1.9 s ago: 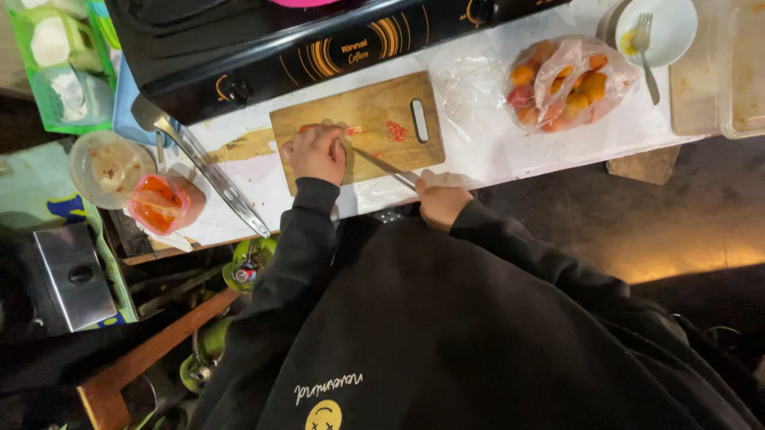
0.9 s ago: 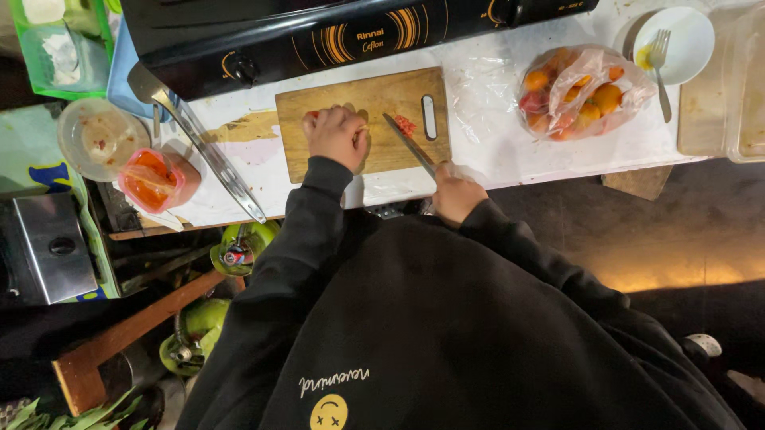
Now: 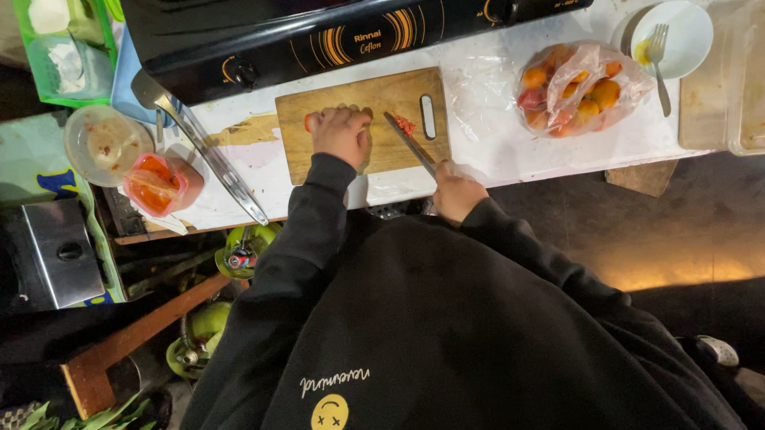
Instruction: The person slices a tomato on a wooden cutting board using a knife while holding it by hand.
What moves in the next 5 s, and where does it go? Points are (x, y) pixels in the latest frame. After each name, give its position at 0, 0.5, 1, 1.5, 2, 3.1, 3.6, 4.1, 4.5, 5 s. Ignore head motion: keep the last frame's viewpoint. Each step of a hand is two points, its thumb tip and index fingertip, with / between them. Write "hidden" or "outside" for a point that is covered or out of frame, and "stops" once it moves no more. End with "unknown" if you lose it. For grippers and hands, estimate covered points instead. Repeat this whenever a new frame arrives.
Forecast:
left hand: (362, 133)/(367, 122) (381, 159)/(376, 138) (386, 149)/(387, 138) (388, 148)/(384, 145) (390, 142)/(387, 142) (392, 140)/(389, 143) (390, 142)/(388, 144) (387, 144)/(387, 142) (387, 144)/(386, 143) (381, 153)/(379, 142)
right hand: (438, 192)/(444, 167) (433, 194)/(438, 178) (435, 194)/(437, 177) (433, 192)/(439, 177) (434, 190)/(442, 168) (433, 188)/(438, 174) (435, 194)/(440, 184) (431, 187)/(435, 175) (433, 194)/(438, 183) (429, 185)/(434, 166)

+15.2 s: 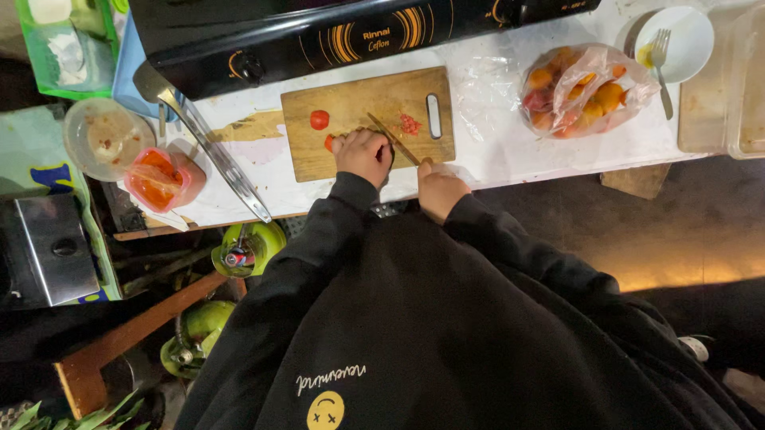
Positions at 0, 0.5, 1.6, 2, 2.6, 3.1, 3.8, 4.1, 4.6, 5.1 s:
right hand: (427, 182)/(431, 163) (431, 187)/(435, 174) (431, 189)/(435, 167) (430, 190)/(434, 172) (428, 188)/(432, 170) (429, 191)/(431, 179) stops

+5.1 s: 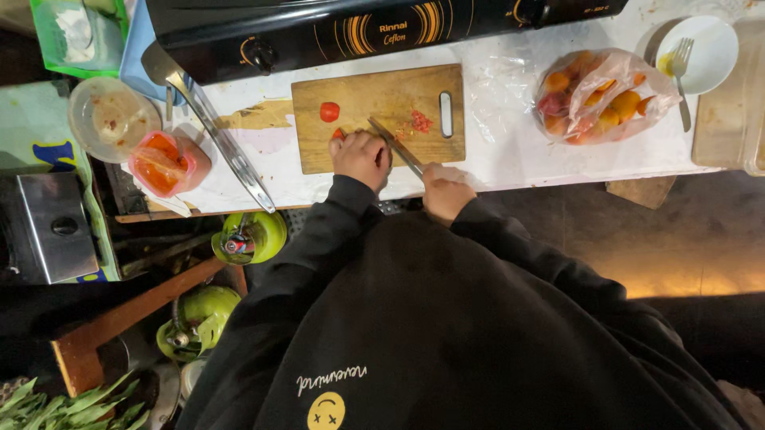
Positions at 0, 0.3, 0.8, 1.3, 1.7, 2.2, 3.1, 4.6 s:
kitchen knife: (404, 152) (401, 150) (407, 151) (407, 145) (406, 141) (420, 140) (415, 147) (423, 161)
red tomato wedge: (338, 134) (338, 134) (338, 134) (334, 139) (358, 142) hidden hidden (376, 165)
left hand: (384, 148)/(383, 149) (383, 146)/(381, 147) (368, 148)/(372, 141) (341, 151)/(330, 134) (365, 153)/(352, 138) (390, 152)/(390, 131) (390, 154)/(395, 130) (370, 125)/(385, 112)

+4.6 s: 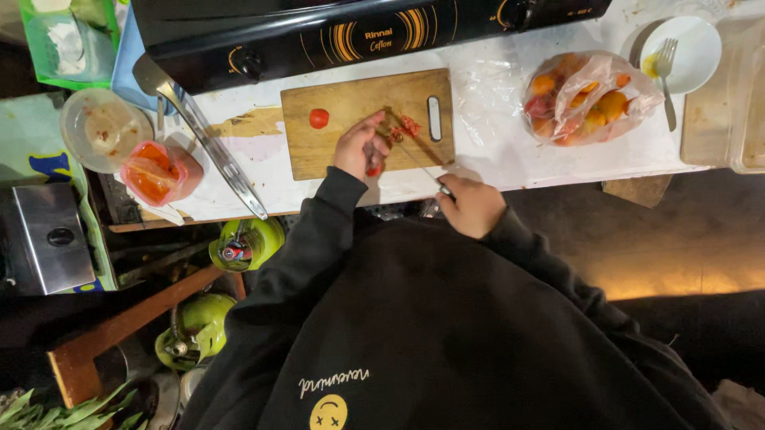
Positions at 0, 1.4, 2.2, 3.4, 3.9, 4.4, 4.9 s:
kitchen knife: (421, 162) (426, 152) (400, 151) (392, 159) (389, 155) (381, 146) (377, 139)
red tomato wedge: (373, 171) (373, 171) (364, 145) (373, 144) (371, 145) (374, 147) (375, 150)
left hand: (368, 128)/(382, 115) (357, 136)/(363, 121) (363, 156)/(355, 138) (372, 151)/(370, 152) (370, 150)/(368, 151) (371, 152)/(366, 157) (372, 156)/(368, 160)
right hand: (439, 195)/(440, 182) (443, 185)/(445, 175) (422, 186)/(425, 178) (410, 195)/(419, 187) (409, 191)/(418, 187) (403, 186)/(411, 179) (397, 178)/(406, 173)

